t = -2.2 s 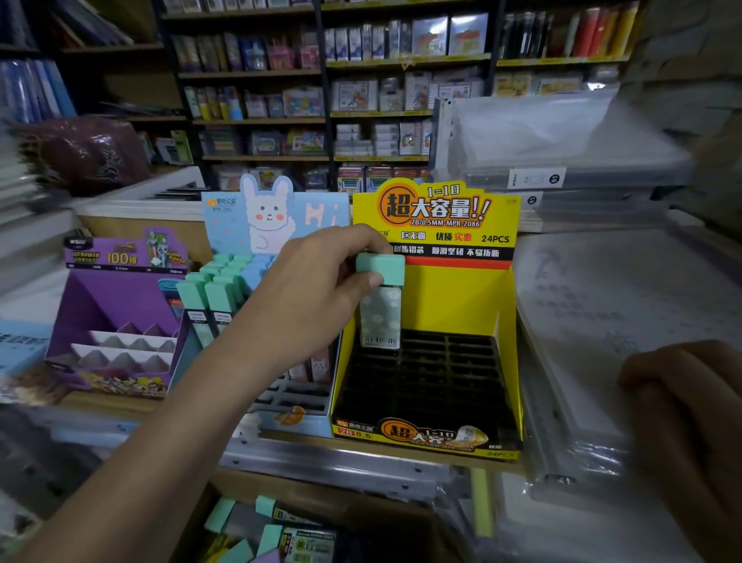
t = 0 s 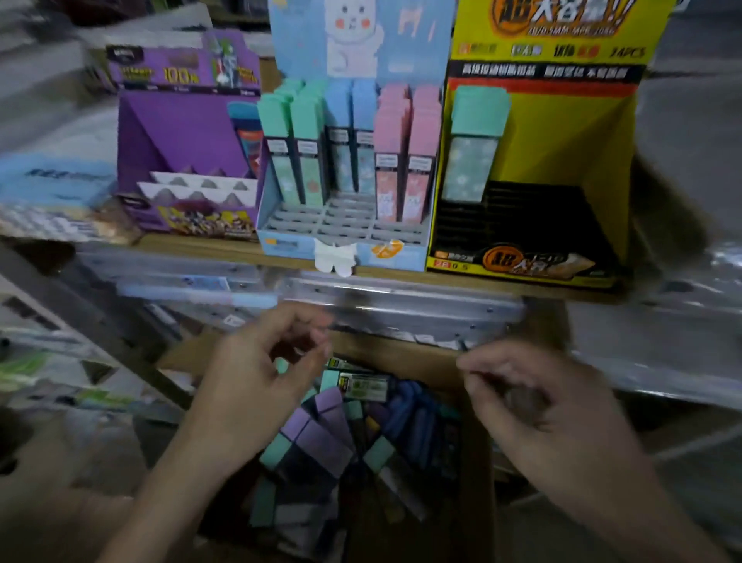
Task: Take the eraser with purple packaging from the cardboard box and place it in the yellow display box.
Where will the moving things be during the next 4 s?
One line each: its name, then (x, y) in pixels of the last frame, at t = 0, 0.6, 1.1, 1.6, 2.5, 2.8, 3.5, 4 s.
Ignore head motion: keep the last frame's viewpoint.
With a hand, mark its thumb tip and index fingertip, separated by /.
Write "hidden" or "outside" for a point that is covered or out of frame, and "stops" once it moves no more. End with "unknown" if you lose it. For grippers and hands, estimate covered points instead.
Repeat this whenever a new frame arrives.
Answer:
mint-capped case with green printed label: hidden hidden hidden hidden hidden hidden (332, 467) (323, 435)
mint-capped case with green printed label: hidden hidden hidden hidden hidden hidden (322, 443) (317, 428)
mint-capped floral case: hidden hidden hidden hidden hidden hidden (302, 468) (307, 425)
left hand: (329, 347)/(332, 325) (294, 451)/(302, 410) (287, 465)/(292, 423) (271, 505)/(266, 414) (267, 476)/(271, 428) (270, 487)/(274, 477) (299, 432)/(301, 427) (314, 416)/(338, 408)
right hand: (478, 384)/(473, 375) (381, 487)/(399, 441) (352, 470)/(351, 471) (297, 496)/(296, 453) (285, 495)/(279, 477) (290, 505)/(314, 450) (312, 466)/(322, 435) (306, 398)/(303, 386)

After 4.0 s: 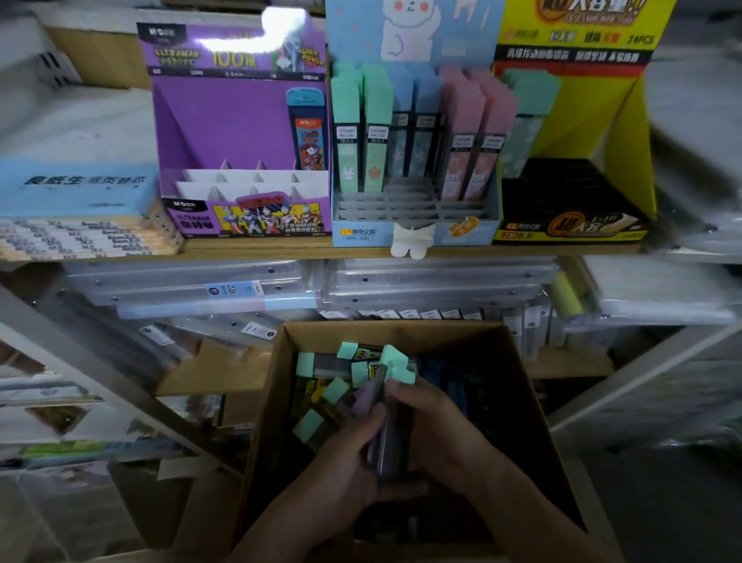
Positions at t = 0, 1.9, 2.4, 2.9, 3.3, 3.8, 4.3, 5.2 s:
mint-capped case with green printed label: (400, 418) (554, 396) (645, 337) (733, 204) outside (679, 61) (677, 70) (683, 59)
mint-capped case with green printed label: (392, 412) (501, 385) (542, 331) (538, 244) (558, 186) (566, 173) (564, 174) (575, 163)
mint-capped floral case: (381, 412) (484, 359) (484, 295) (484, 216) (507, 158) (523, 148) (521, 148) (530, 136)
left hand: (386, 402)/(400, 391) (560, 408)/(521, 379) unknown
right hand: (384, 385)/(366, 376) (494, 319)/(463, 315) (567, 280)/(527, 275) (614, 181)/(611, 188) (694, 26)/(715, 2) (616, 71)/(616, 51) (613, 78)/(605, 58) (620, 73)/(609, 59)

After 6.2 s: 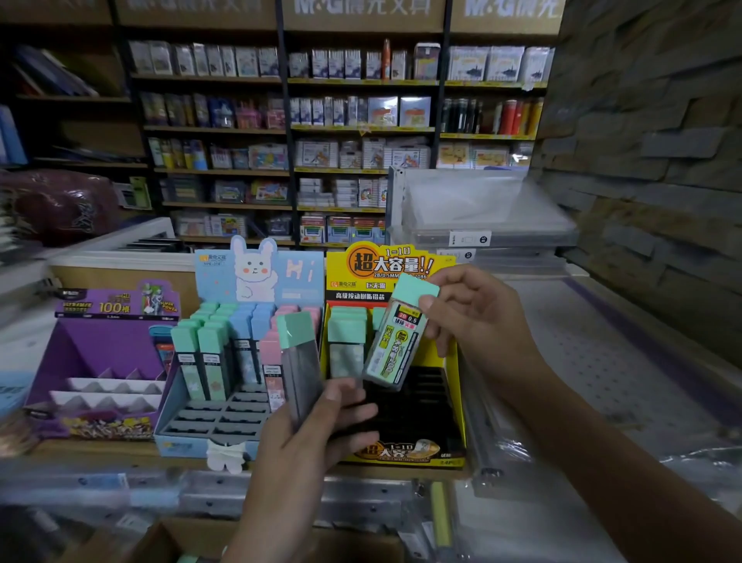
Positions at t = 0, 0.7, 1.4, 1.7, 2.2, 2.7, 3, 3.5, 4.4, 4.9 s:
mint-capped case with green printed label: (400, 332) (395, 339) (392, 339) (390, 345) stops
mint-capped floral case: (301, 369) (297, 388) (308, 383) (310, 376) (314, 330) (360, 302) (358, 314) (348, 350) (345, 361) (346, 362)
left hand: (334, 391)/(360, 389) (276, 380)/(333, 385) (308, 386)/(322, 382) (313, 388)/(320, 376) (317, 323)/(313, 325) (360, 286)/(363, 257) (358, 297)/(365, 276) (345, 325)/(347, 322) (338, 346)/(335, 327) (286, 366)/(287, 352)
right hand: (422, 303)/(428, 291) (410, 314)/(412, 308) (407, 316)/(408, 309) (403, 324)/(402, 310) (404, 329)/(398, 317) (406, 327)/(400, 315) (408, 324)/(402, 314) (409, 322)/(403, 313) (410, 325)/(401, 315) (403, 301)/(391, 298)

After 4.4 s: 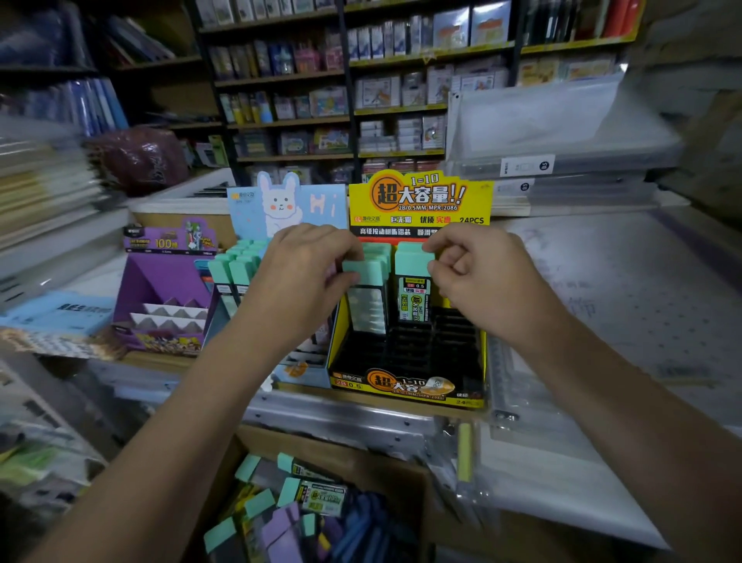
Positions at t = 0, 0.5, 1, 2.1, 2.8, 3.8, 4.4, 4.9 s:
mint-capped case with green printed label: (313, 496) (313, 496) (313, 496) (313, 496) (313, 496) (313, 496) (295, 506) (281, 505)
mint-capped case with green printed label: (307, 470) (307, 470) (307, 470) (307, 470) (307, 470) (307, 470) (293, 481) (288, 481)
mint-capped floral case: (264, 525) (264, 525) (264, 525) (264, 525) (255, 527) (239, 508) (241, 516) (235, 517)
mint-capped floral case: (228, 546) (228, 546) hidden (218, 556) (218, 546) (221, 504) (227, 505) (220, 499)
purple case: (283, 539) (283, 539) (283, 539) (277, 541) outside stops
left hand: (356, 281)/(353, 261) (293, 294)/(293, 281) (204, 467)/(202, 466) outside/(208, 542) outside/(215, 555) (240, 503)/(250, 495) (246, 518)/(256, 509) (243, 528)/(247, 522)
right hand: (434, 261)/(424, 250) (414, 230)/(402, 227) (294, 459)/(284, 456) (266, 555)/(283, 517) (239, 542)/(256, 499) (252, 492)/(253, 500) (303, 515)/(317, 480) (285, 515)/(294, 486)

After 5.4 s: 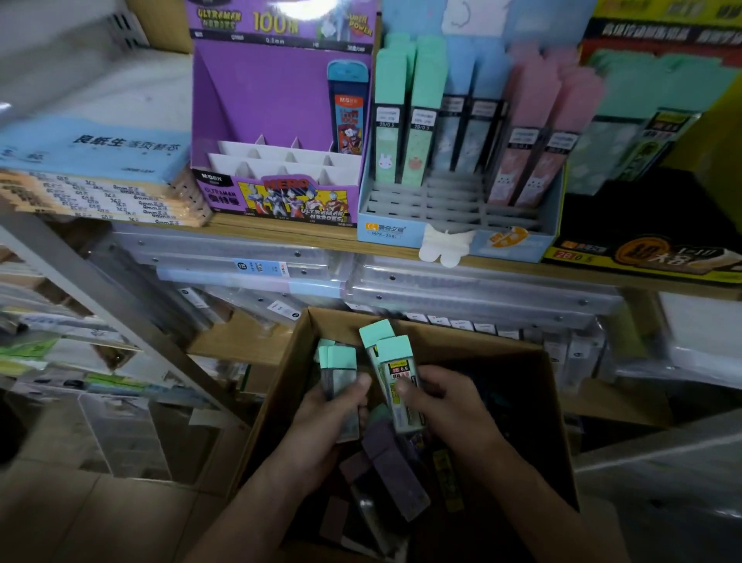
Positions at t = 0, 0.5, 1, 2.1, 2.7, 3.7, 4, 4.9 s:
mint-capped case with green printed label: (401, 384) (487, 399) (705, 349) outside (726, 118) (698, 128) outside hidden
mint-capped case with green printed label: (383, 360) (462, 366) (643, 296) (635, 157) (645, 155) (633, 158) (646, 159) (729, 107)
mint-capped floral case: (343, 392) (432, 381) (616, 302) (634, 140) (651, 145) (632, 151) (639, 154) (664, 162)
mint-capped floral case: (329, 383) (412, 363) (588, 280) (603, 143) (620, 143) (599, 146) (606, 149) (625, 130)
left hand: (370, 378)/(371, 379) (485, 381)/(481, 352) (704, 299)/(669, 286) (699, 124)/(650, 114) (723, 125)/(680, 115) (697, 130)/(654, 138) (736, 136)/(659, 136) (719, 104)/(671, 125)
right hand: (396, 382)/(393, 376) (482, 394)/(479, 393) (721, 303)/(730, 261) outside outside outside/(736, 62) outside outside

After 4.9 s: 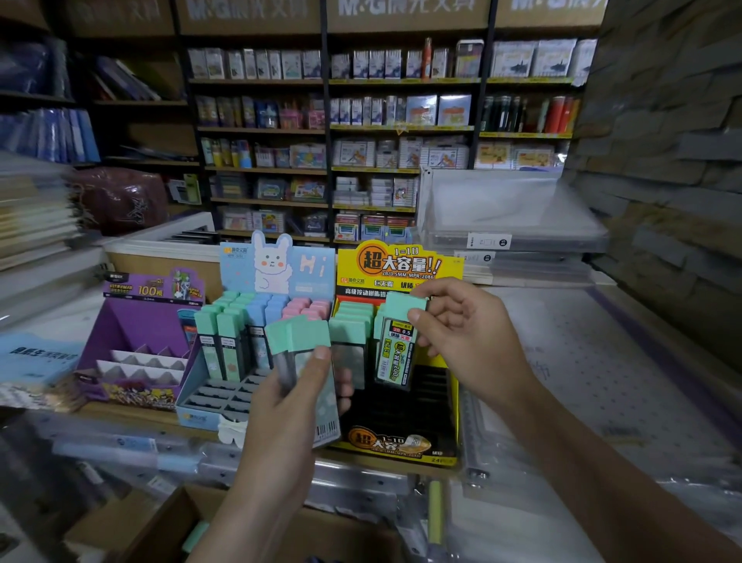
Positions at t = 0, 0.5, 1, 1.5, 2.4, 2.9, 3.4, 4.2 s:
mint-capped case with green printed label: (399, 340) (389, 354) (387, 360) (383, 367) stops
mint-capped floral case: (315, 383) (310, 391) (316, 386) (328, 387) (338, 343) (334, 352) (337, 363) (343, 358)
mint-capped floral case: (285, 366) (281, 370) (283, 368) (295, 372) (233, 386) (230, 386) (247, 375) (306, 354)
left hand: (327, 354)/(339, 356) (311, 358)/(333, 367) (315, 363)/(335, 359) (327, 361)/(344, 355) (248, 355)/(274, 378) (219, 346)/(274, 365) (253, 350)/(259, 368) (303, 356)/(308, 340)
right hand: (413, 314)/(414, 297) (400, 328)/(394, 316) (396, 334)/(392, 325) (398, 317)/(390, 312) (357, 312)/(355, 301) (357, 325)/(347, 314) (353, 341)/(345, 329) (472, 340)/(466, 330)

